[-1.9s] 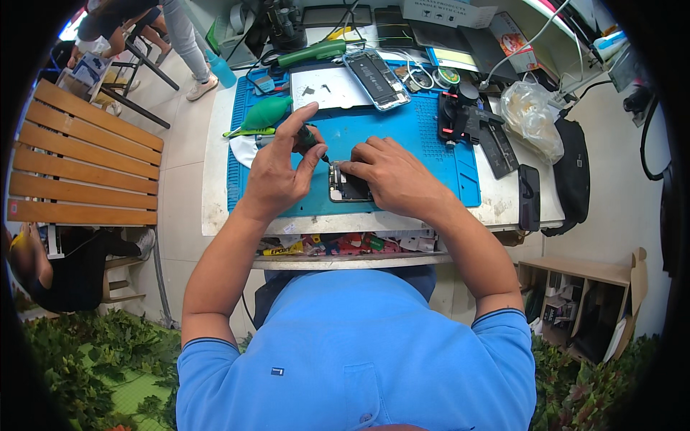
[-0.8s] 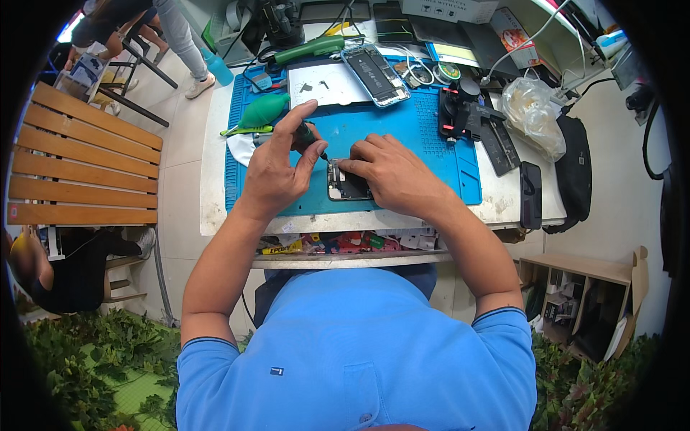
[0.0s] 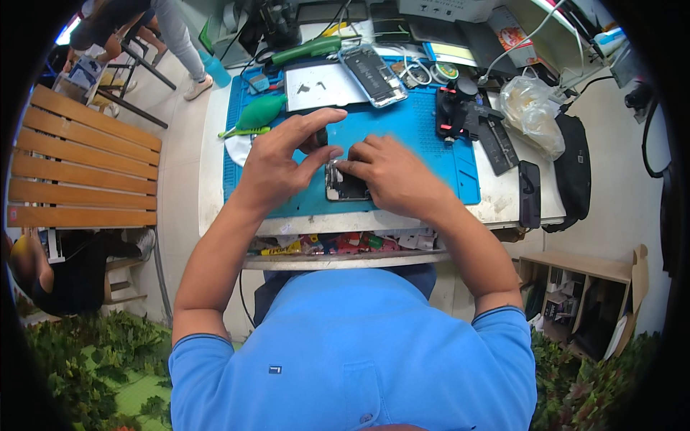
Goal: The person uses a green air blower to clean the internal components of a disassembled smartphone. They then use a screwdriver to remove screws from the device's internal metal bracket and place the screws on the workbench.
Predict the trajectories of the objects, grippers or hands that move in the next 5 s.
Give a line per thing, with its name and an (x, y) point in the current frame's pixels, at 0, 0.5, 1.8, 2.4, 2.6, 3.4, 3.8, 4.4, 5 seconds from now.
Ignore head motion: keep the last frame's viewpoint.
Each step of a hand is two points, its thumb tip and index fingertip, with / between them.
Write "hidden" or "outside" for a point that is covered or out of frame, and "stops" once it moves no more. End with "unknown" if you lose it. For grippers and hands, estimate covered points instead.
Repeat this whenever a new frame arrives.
black and green precision screwdriver: (318, 140) (324, 136) (301, 135) (304, 111) (304, 113) (287, 160) (288, 172) (263, 154) (256, 174)
left hand: (334, 154)/(343, 112) (323, 152)/(342, 116) (310, 142)/(301, 96) (308, 108)/(287, 81) (307, 111)/(288, 84) (300, 146)/(287, 104) (302, 160)/(293, 122) (289, 156)/(272, 106) (264, 151)/(270, 135)
right hand: (366, 180)/(341, 165) (370, 185)/(347, 170) (377, 171)/(356, 159) (373, 152)/(350, 133) (370, 153)/(346, 133) (342, 188)/(340, 160) (339, 191)/(338, 164) stops

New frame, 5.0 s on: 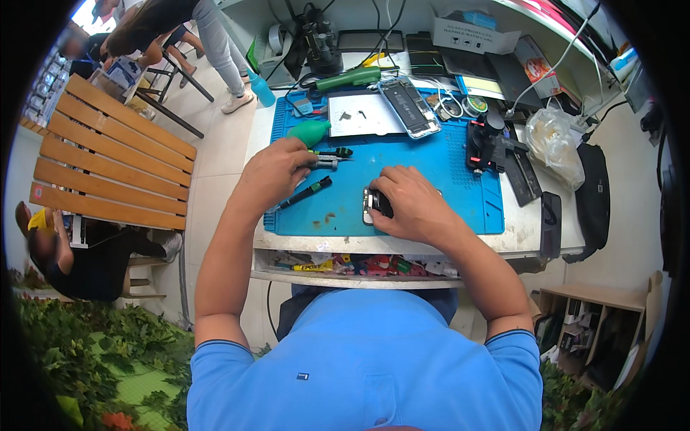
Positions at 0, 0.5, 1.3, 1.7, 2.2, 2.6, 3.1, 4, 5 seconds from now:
silver precision screwdriver: (320, 158) (303, 150) (346, 189) (355, 195) (366, 195) (363, 194) (360, 193) (332, 162) (346, 186)
left hand: (306, 171)/(312, 157) (306, 167)/(310, 149) (356, 204)/(348, 165) (360, 209)/(361, 174) (360, 203)/(377, 181) (356, 200)/(370, 179) (358, 199)/(371, 171) (340, 169)/(323, 136) (352, 195)/(348, 161)
right hand: (376, 213)/(375, 192) (375, 215)/(375, 191) (372, 216)/(377, 196) (372, 216)/(377, 196) (374, 216)/(378, 192) (373, 217)/(378, 195) (374, 218)/(377, 190) (401, 189)/(394, 174) (395, 198)/(375, 185)

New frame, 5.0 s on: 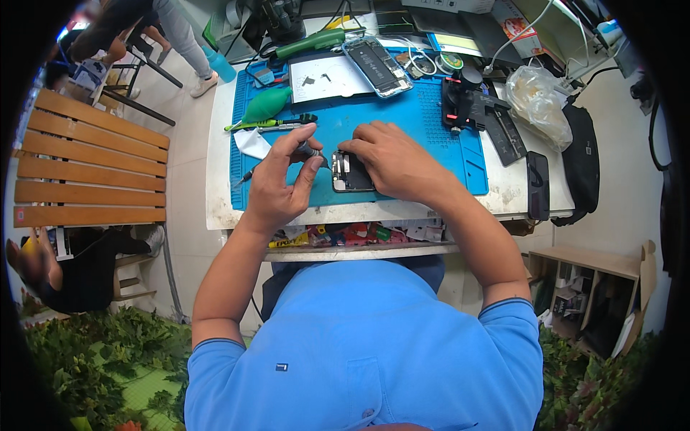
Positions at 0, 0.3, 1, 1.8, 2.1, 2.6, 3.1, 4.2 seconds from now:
silver precision screwdriver: (310, 152) (311, 155) (314, 158) (319, 161) (320, 159) (298, 148) (312, 98) (300, 163)
left hand: (319, 161)/(311, 125) (323, 163)/(316, 129) (323, 165)/(322, 135) (325, 167)/(333, 129) (328, 170)/(326, 123) (314, 157)/(294, 113) (322, 102)/(308, 77) (307, 166)/(308, 112)
right hand: (367, 162)/(345, 150) (364, 163)/(341, 153) (364, 161)/(344, 152) (366, 159)/(346, 151) (366, 159)/(347, 152) (369, 154)/(350, 144) (376, 132)/(359, 113) (351, 172)/(351, 140)

